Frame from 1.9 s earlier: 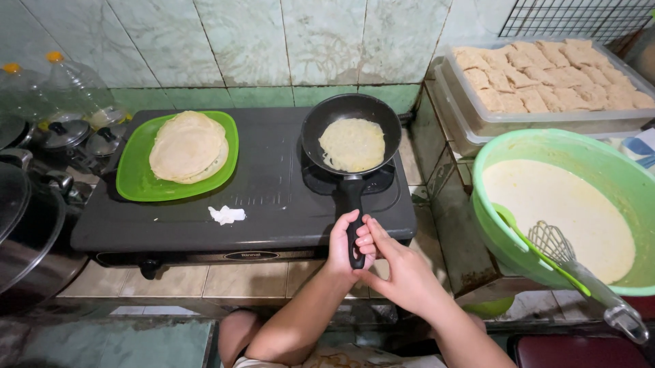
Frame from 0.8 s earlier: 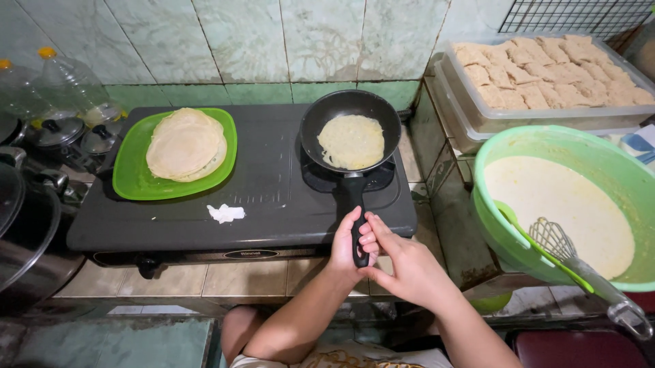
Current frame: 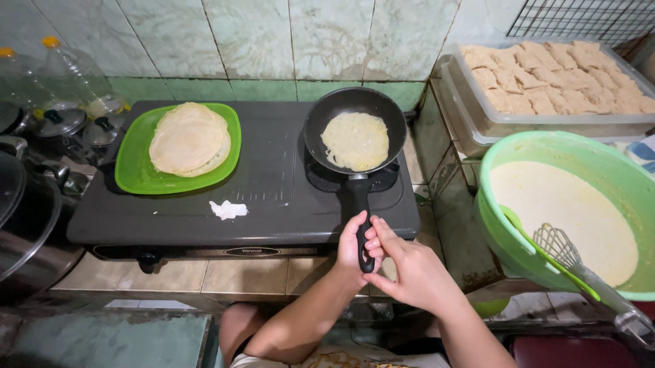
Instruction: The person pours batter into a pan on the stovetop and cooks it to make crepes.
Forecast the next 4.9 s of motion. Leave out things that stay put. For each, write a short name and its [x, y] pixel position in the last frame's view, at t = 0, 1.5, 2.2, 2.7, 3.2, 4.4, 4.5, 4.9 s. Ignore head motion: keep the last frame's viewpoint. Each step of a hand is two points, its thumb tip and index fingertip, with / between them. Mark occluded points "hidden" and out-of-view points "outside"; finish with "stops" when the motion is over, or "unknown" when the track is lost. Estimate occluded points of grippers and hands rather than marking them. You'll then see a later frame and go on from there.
left hand: [363, 210]/[368, 226] [369, 197]/[376, 209] stops
right hand: [367, 277]/[378, 216] [370, 263]/[384, 207] [371, 263]/[386, 207] [370, 261]/[385, 206] [370, 263]/[384, 206] [375, 265]/[386, 208] stops

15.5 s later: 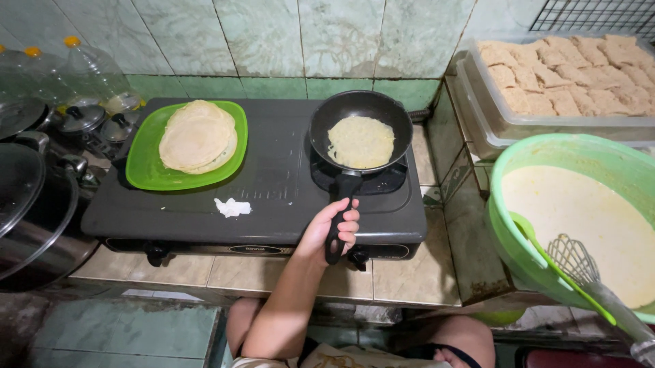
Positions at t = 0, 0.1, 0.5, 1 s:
left hand: [345, 202]/[352, 205] [346, 201]/[352, 204] [352, 202]/[357, 206] [356, 193]/[358, 212]

